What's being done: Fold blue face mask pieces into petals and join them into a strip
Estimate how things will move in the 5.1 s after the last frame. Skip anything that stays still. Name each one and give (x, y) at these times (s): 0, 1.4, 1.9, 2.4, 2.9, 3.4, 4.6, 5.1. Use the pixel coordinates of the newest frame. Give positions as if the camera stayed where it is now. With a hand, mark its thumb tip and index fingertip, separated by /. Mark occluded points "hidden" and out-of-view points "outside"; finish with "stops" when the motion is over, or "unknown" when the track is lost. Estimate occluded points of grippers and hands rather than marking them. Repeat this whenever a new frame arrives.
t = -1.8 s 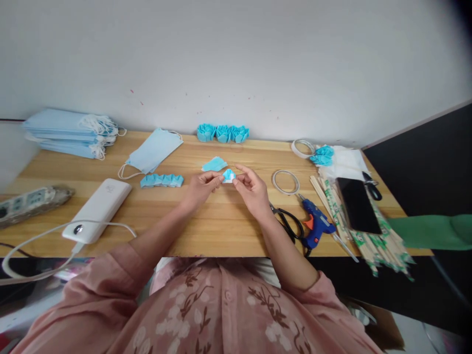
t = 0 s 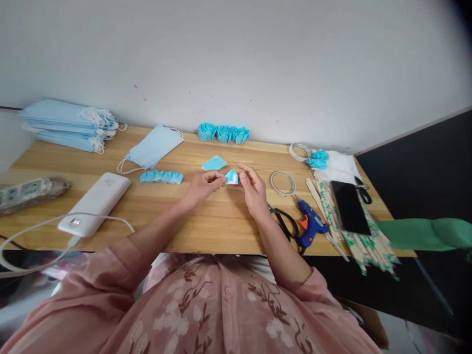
right hand: (242, 173)/(237, 165) (231, 182)/(233, 166) (233, 178)/(234, 167) (236, 177)/(238, 165) (238, 175)/(239, 166) (236, 175)/(238, 165) (233, 180)/(230, 184) (236, 178)/(233, 177)

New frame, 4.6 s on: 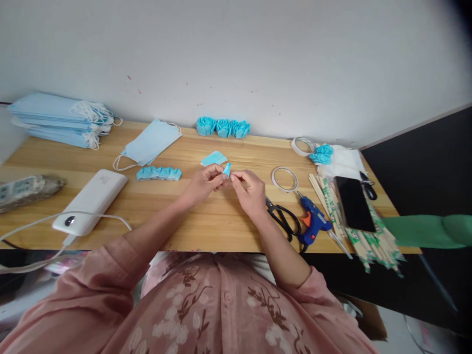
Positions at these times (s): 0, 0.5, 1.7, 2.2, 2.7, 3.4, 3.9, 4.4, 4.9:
right hand: (233, 177)/(229, 181) (236, 174)/(233, 173) (239, 171)/(237, 162) (233, 176)/(233, 165) (231, 178)/(229, 179) (233, 178)/(237, 163) (238, 174)/(242, 160) (236, 174)/(236, 177) (233, 177)/(231, 178)

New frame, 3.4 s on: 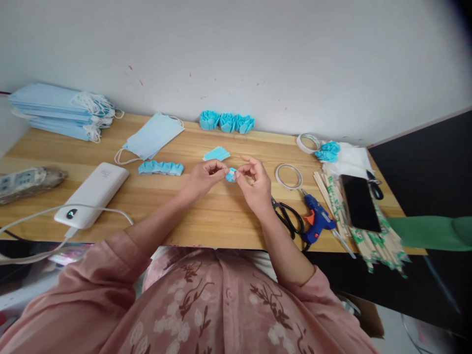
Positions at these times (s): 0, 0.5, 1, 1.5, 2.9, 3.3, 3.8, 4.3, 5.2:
folded blue mask petal: (231, 175) (234, 173) (232, 170) (234, 168) (228, 175) (228, 177) (233, 175) (234, 173) (226, 135)
left hand: (230, 170)/(226, 175) (230, 166)/(227, 176) (228, 168)/(224, 173) (229, 170)/(228, 175) (229, 169)/(225, 175) (229, 171)/(225, 176) (232, 174)/(227, 179) (234, 176)/(226, 180) (224, 130)/(221, 138)
right hand: (237, 174)/(240, 158) (241, 169)/(246, 156) (240, 170)/(240, 173) (236, 173)/(234, 174) (234, 173)/(232, 170) (233, 173)/(231, 170) (239, 168)/(237, 176) (243, 166)/(236, 169) (229, 136)/(230, 153)

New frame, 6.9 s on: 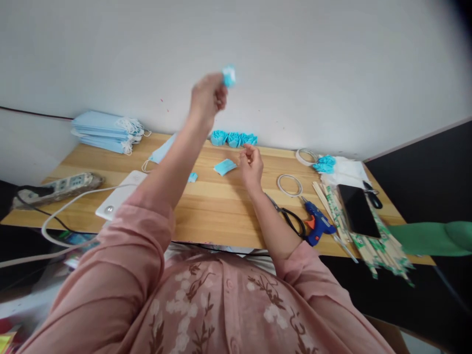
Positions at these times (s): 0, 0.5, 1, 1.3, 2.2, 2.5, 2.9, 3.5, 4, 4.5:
folded blue mask petal: (229, 77) (208, 143) (237, 150) stops
left hand: (218, 76)/(221, 86) (205, 139)/(206, 141) (232, 149)/(232, 153) (234, 150)/(235, 152) (235, 152)/(238, 155) (235, 153)/(236, 158) stops
right hand: (242, 152)/(245, 147) (245, 150)/(239, 155) (240, 151)/(238, 156) stops

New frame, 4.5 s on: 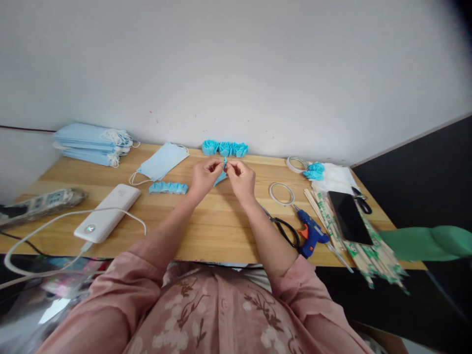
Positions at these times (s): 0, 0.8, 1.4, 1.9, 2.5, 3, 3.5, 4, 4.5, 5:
folded blue mask petal: (225, 162) (224, 164) (174, 127) (226, 167) (224, 162) (218, 154) (235, 166) (225, 157) (225, 163) (226, 165)
small white tape backing strip: hidden hidden (228, 177) (187, 245) (187, 245) hidden hidden hidden hidden hidden
left hand: (222, 164)/(224, 169) (223, 164)/(224, 167) (182, 124)/(191, 136) (226, 158)/(222, 165) (222, 167)/(218, 171) (214, 160)/(210, 166) (231, 172)/(226, 177) (222, 162)/(220, 169) (224, 169)/(223, 172) (225, 171)/(224, 174)
right hand: (228, 164)/(225, 167) (228, 163)/(225, 168) (230, 174)/(227, 185) (239, 170)/(234, 164) (229, 165)/(227, 169) (199, 279)/(181, 276) (243, 172)/(241, 160) (238, 160)/(236, 158) (228, 170)/(226, 170) (229, 172)/(225, 172)

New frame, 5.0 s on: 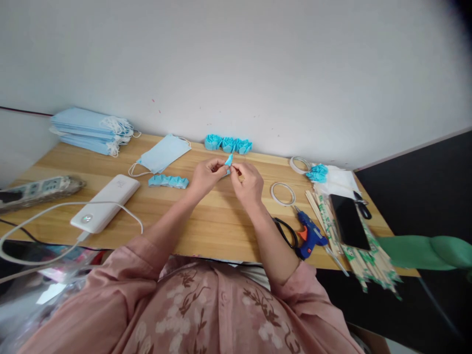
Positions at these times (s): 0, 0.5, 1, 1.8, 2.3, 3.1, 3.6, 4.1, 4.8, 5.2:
folded blue mask petal: (229, 161) (229, 161) (231, 162) (232, 164) (230, 160) (226, 163) (228, 164) (229, 162) (246, 164) (250, 180)
left hand: (228, 167)/(227, 171) (229, 167)/(227, 171) (230, 167)/(225, 173) (230, 170)/(225, 175) (225, 164)/(223, 172) (227, 166)/(225, 171) (228, 167)/(226, 171) (229, 168)/(226, 172) (242, 172)/(233, 176) (244, 185)/(237, 189)
right hand: (233, 168)/(228, 169) (234, 168)/(229, 170) (237, 165)/(241, 153) (234, 168)/(236, 154) (237, 166)/(236, 162) (232, 168)/(229, 168) (233, 168)/(230, 171) (236, 169)/(232, 171) (259, 232)/(248, 220) (262, 187)/(258, 184)

